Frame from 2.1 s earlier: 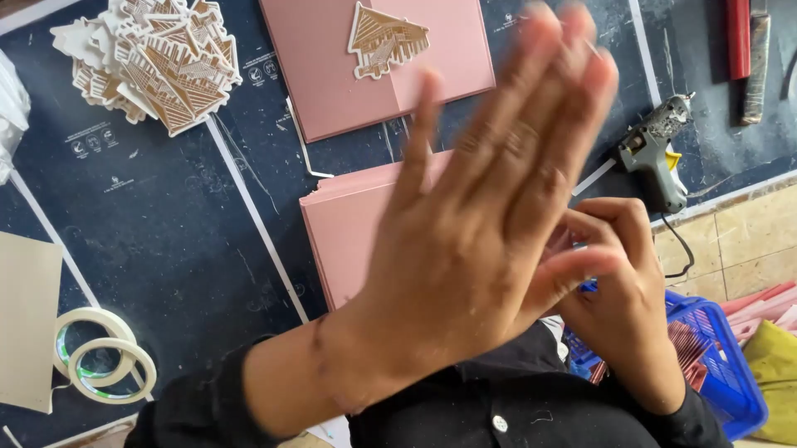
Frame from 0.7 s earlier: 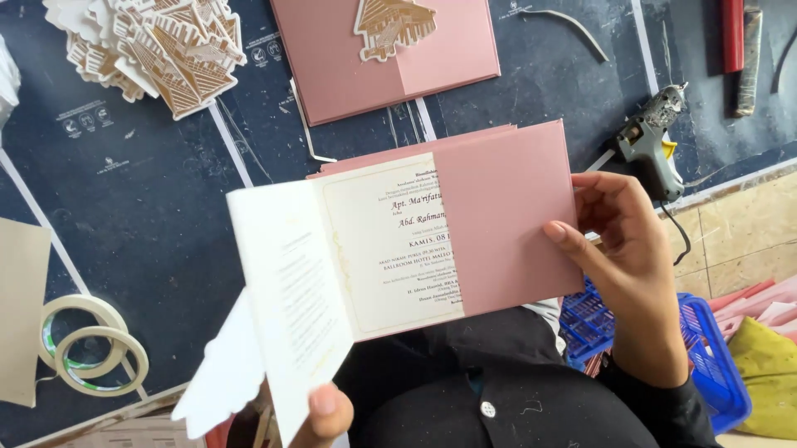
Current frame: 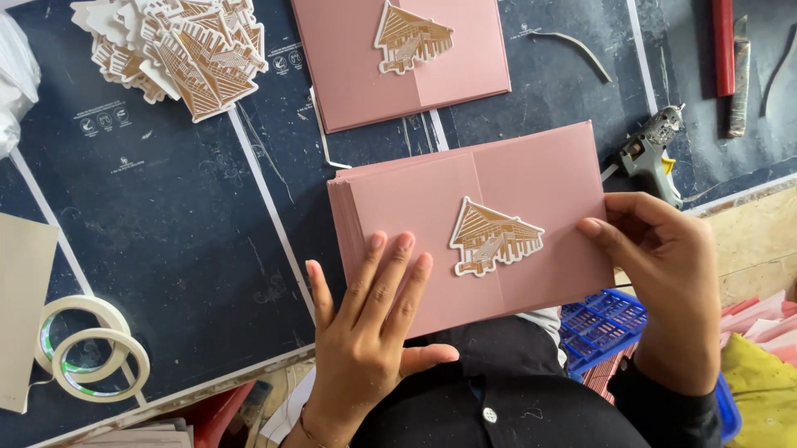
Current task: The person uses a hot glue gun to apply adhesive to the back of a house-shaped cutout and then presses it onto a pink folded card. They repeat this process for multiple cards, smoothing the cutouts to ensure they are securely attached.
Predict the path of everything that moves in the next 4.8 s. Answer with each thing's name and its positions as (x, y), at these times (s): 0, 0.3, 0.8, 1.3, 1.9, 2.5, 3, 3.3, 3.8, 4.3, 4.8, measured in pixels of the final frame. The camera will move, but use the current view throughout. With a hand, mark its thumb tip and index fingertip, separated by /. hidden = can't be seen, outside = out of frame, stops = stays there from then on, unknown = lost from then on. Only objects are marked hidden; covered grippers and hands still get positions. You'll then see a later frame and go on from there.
pink folded card with house decoration: (483, 230) (524, 206) (501, 203) (528, 59) (404, 40) stops
gold and white house-shaped cutout: (207, 65) (207, 65) (207, 65) (207, 65) (218, 61) (490, 235) (469, 222) (448, 225) (451, 226) (499, 247) (503, 286)
dark gray hot glue gun: (649, 149) (649, 149) (649, 149) (649, 149) (649, 149) (649, 149) (649, 149) (655, 146) outside (693, 310) (641, 337)
left hand: (463, 355)/(426, 257) (478, 352)/(459, 260) (478, 301)/(477, 243) (244, 244)/(223, 202) (246, 77)/(188, 76) (475, 235)/(464, 186) (449, 248)/(431, 267) (439, 260)/(420, 257) (442, 261)/(424, 260) (470, 273)/(460, 289) (478, 306)/(475, 312)
right hand: (582, 224)/(589, 213) (645, 203)/(661, 201) (608, 194)/(617, 195) (674, 44)/(677, 54) (676, 144)/(704, 104) (522, 244)/(522, 230) (666, 182)/(684, 157) (625, 193)/(679, 150) outside (660, 343)/(622, 293) (608, 356)/(586, 317)

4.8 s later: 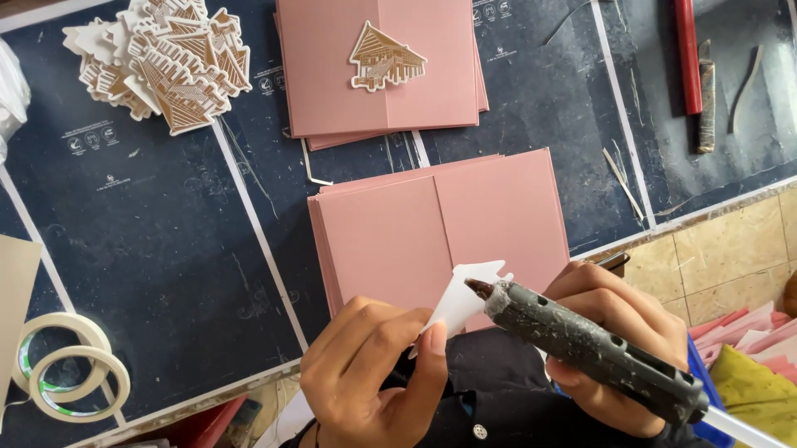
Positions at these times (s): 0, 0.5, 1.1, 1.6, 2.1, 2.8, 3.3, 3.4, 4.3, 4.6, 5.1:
gold and white house-shaped cutout: (458, 300) (455, 309) (434, 293) (412, 287) (433, 294) (416, 286) (407, 282) (415, 285) (405, 283) (404, 281) (382, 229)
dark gray hot glue gun: (588, 348) (591, 352) (571, 353) (560, 353) (587, 332) (568, 333) (591, 340) (582, 332) (575, 330) (603, 343) (659, 161)
left hand: (434, 320)/(435, 325) (434, 328)/(437, 331) (407, 325)/(412, 326) (381, 322)/(383, 319) (405, 320)/(409, 321) (388, 323)/(386, 320) (375, 315)/(377, 311) (386, 315)/(383, 313) (372, 320)/(369, 312) (367, 313)/(372, 311) (359, 263)/(348, 258)
right hand: (558, 367)/(544, 330) (554, 364)/(546, 330) (536, 355)/(544, 335) (529, 361)/(539, 339) (548, 342)/(548, 314) (531, 338)/(541, 318) (552, 349)/(546, 318) (544, 341)/(543, 310) (540, 341)/(540, 316) (567, 354)/(551, 325) (657, 208)/(679, 177)

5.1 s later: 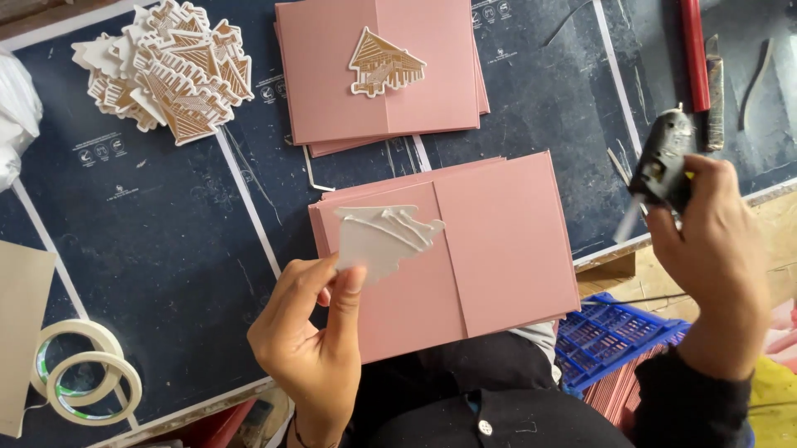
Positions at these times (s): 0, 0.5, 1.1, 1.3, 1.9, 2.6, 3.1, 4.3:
gold and white house-shaped cutout: (380, 240) (358, 235) (414, 258) (475, 214) (472, 243) (479, 237) (472, 241) (462, 254)
dark gray hot glue gun: (665, 162) (616, 150) stops
left hand: (360, 272)/(348, 266) (372, 268)/(358, 256) (439, 288)/(430, 263) (412, 284)/(399, 282) (415, 263)/(414, 255) (310, 266)/(302, 267) (352, 279)/(350, 272) (423, 282)/(416, 289)
right hand: (664, 208)/(687, 176) (629, 187)/(659, 135) (474, 269)/(471, 253) (511, 229)/(519, 225) (511, 236)/(513, 236) (518, 235)/(522, 233) (515, 236)/(514, 221) (503, 252)/(499, 236)

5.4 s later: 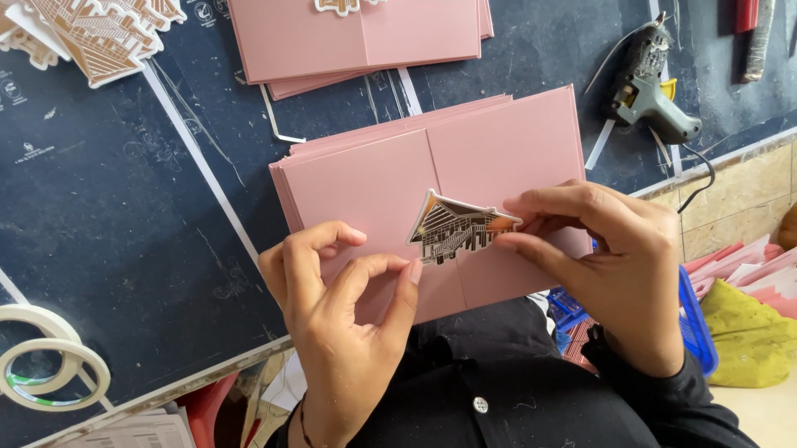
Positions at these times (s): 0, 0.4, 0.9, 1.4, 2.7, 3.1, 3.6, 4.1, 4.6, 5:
right hand: (499, 231)/(514, 204) (499, 230)/(495, 197) (490, 241)/(494, 204) (489, 240)/(488, 202) (485, 238)/(482, 205) (486, 236)/(480, 206) (486, 235)/(481, 204) (483, 237)/(478, 204) stops

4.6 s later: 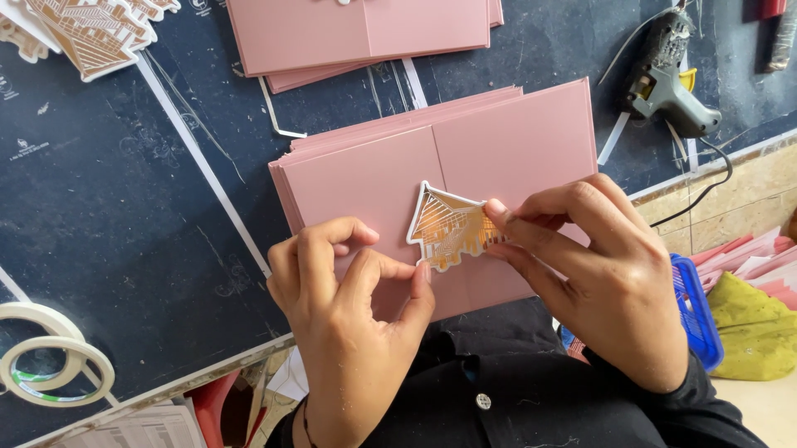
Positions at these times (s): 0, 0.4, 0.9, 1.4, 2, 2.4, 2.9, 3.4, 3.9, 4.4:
gold and white house-shaped cutout: (453, 225) (452, 224) (452, 224) (451, 224) (457, 230) (461, 234) (468, 241) (468, 241) (459, 233) (459, 223)
left hand: (417, 264)/(402, 286) (417, 264)/(402, 284) (424, 269)/(384, 261) (458, 277)/(432, 201) (592, 219)/(584, 79) (651, 172)/outside (468, 147)/(457, 32) (449, 323)/(429, 235) (460, 320)/(475, 229) (458, 310)/(483, 201)
right hand: (490, 240)/(486, 206) (492, 238)/(483, 205) (493, 235)/(482, 205) (497, 236)/(483, 206) (659, 210)/(744, 123) (710, 203)/(769, 122) (643, 223)/(678, 146) (577, 250)/(589, 176) (488, 314)/(511, 231) (490, 298)/(516, 232)

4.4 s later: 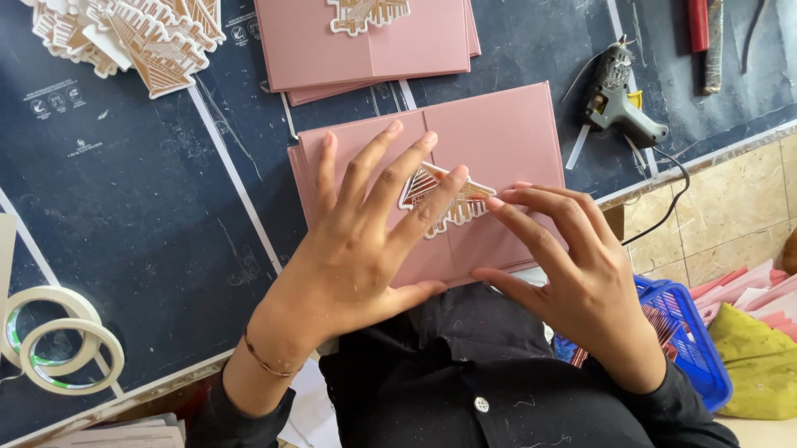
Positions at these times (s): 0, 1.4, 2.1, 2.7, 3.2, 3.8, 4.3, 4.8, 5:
pink folded card: (436, 195) (438, 178) (439, 180) (438, 180) (438, 191) (436, 188) (435, 198) (432, 193) (431, 192)
left hand: (448, 289)/(462, 173) (419, 226)/(417, 180) (393, 239)/(390, 164) (387, 202)/(360, 127) (382, 212)/(375, 151) (384, 211)/(375, 160) (411, 400)/(407, 372) (358, 238)/(346, 161) (357, 243)/(311, 161)
right hand: (474, 267)/(491, 200) (525, 211)/(531, 173) (470, 371)/(429, 328) (462, 305)/(443, 284) (442, 295)/(430, 243) (424, 293)/(415, 225) (420, 291)/(428, 249) (389, 332)/(377, 233) (445, 367)/(400, 330)

